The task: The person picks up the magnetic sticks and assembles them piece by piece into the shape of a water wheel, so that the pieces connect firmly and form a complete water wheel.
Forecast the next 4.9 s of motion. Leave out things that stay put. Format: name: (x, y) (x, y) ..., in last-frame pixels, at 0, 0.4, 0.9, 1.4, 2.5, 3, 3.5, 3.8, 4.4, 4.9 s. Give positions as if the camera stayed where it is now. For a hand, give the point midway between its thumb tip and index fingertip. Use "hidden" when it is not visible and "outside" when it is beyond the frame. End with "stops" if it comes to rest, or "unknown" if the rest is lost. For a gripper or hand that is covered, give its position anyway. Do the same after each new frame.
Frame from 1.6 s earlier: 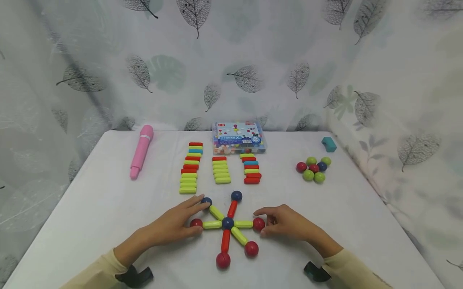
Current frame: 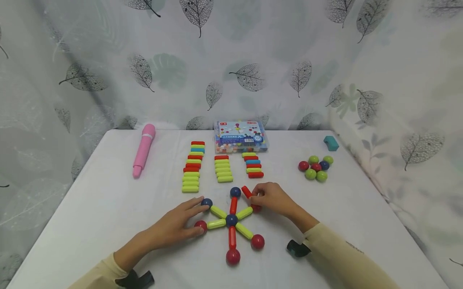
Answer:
dark blue magnetic ball: (235, 193) (235, 193) (235, 193) (231, 191) (214, 199) (214, 199) (213, 198) (212, 199) (211, 201) (205, 220)
red magnetic stick: (247, 193) (246, 196) (243, 198) (244, 198) (228, 196) (228, 197) (226, 195) (226, 196) (224, 196) (213, 206)
red magnetic stick: (255, 175) (255, 175) (255, 175) (255, 175) (255, 175) (253, 189) (248, 201) (250, 202) (248, 200) (232, 193)
right hand: (252, 201) (251, 204) (249, 204) (254, 202) (262, 176) (260, 193) (256, 209) (257, 212) (259, 211) (250, 193)

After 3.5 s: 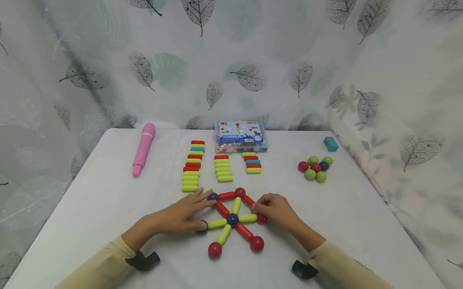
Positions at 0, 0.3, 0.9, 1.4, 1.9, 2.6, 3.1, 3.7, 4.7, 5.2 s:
dark blue magnetic ball: (213, 197) (212, 199) (211, 200) (205, 220) (207, 226) (206, 233) (206, 232) (207, 231) (232, 256) (232, 256)
red magnetic stick: (226, 195) (226, 196) (224, 195) (213, 205) (210, 210) (208, 216) (208, 216) (208, 215) (219, 244) (219, 244)
red magnetic stick: (248, 201) (250, 202) (248, 200) (232, 193) (228, 193) (223, 196) (222, 196) (222, 195) (210, 217) (210, 217)
yellow-green magnetic stick: (253, 170) (253, 170) (253, 170) (253, 170) (253, 170) (246, 189) (246, 195) (246, 196) (226, 197) (227, 197)
red magnetic stick: (253, 165) (253, 165) (253, 165) (253, 165) (253, 165) (253, 165) (253, 165) (253, 165) (253, 166) (252, 175)
left hand: (214, 215) (213, 216) (213, 220) (209, 224) (214, 212) (214, 220) unknown
right hand: (256, 209) (257, 212) (259, 211) (250, 193) (262, 171) (253, 193) (253, 201) (256, 199) (258, 170) (258, 181)

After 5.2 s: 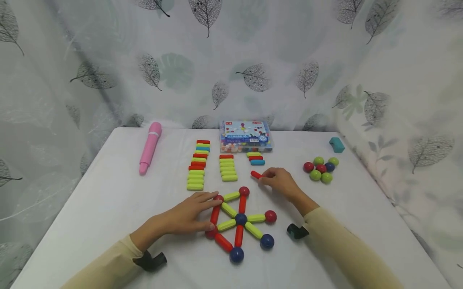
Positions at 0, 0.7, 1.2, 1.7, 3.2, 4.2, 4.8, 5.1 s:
dark blue magnetic ball: (237, 254) (238, 255) (238, 255) (239, 254) (268, 235) (268, 235) (267, 232) (267, 231)
red magnetic stick: (224, 242) (224, 243) (224, 243) (226, 243) (255, 247) (255, 246) stops
red magnetic stick: (215, 215) (215, 216) (214, 216) (214, 216) (227, 250) stops
yellow-green magnetic stick: (231, 196) (231, 196) (230, 196) (228, 195) (211, 225) stops
red magnetic stick: (257, 175) (254, 196) (254, 198) (253, 198) (223, 200) stops
light blue magnetic stick: (258, 162) (258, 162) (258, 162) (258, 162) (258, 162) (242, 189) (243, 196) (243, 196)
right hand: (262, 180) (261, 201) (265, 209) (263, 202) (260, 187) (248, 193) (250, 200) (250, 200)

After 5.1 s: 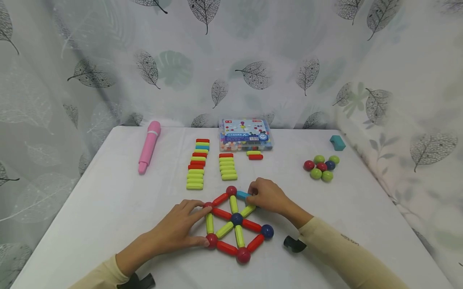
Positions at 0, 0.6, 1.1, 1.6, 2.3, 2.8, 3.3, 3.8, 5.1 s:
dark blue magnetic ball: (267, 231) (267, 231) (264, 211) (257, 202) stops
red magnetic stick: (255, 243) (255, 244) (261, 227) (261, 218) (260, 223) stops
red magnetic stick: (227, 248) (227, 249) (242, 248) (250, 243) stops
yellow-green magnetic stick: (210, 223) (210, 225) (215, 237) (222, 246) stops
red magnetic stick: (220, 199) (220, 200) (210, 208) (207, 219) stops
light blue magnetic stick: (242, 195) (244, 197) (229, 193) (220, 198) stops
yellow-green magnetic stick: (229, 177) (229, 177) (229, 177) (229, 177) (230, 178) (243, 190) (245, 195) (243, 197) (248, 199)
left hand: (213, 227) (214, 214) (210, 226) (211, 222) stops
right hand: (250, 199) (267, 224) (266, 212) (254, 182) (236, 180) (248, 193) (252, 201) (250, 202) (259, 156)

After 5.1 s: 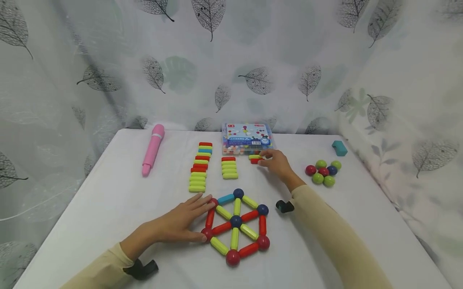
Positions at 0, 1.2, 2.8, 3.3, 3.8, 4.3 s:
red magnetic stick: (256, 161) (239, 211) (238, 215) stops
green magnetic ball: (329, 181) (329, 181) hidden (237, 208) (240, 205) (240, 205)
right hand: (261, 160) (240, 213) unknown

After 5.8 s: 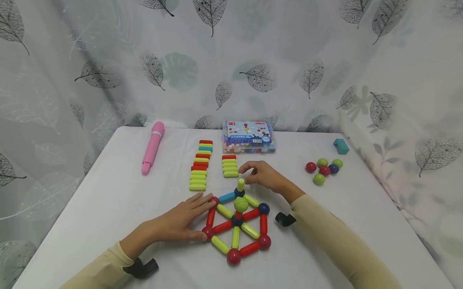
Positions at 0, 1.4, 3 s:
yellow-green magnetic stick: (231, 174) (252, 169) (240, 188)
right hand: (242, 179) (254, 173) (261, 185)

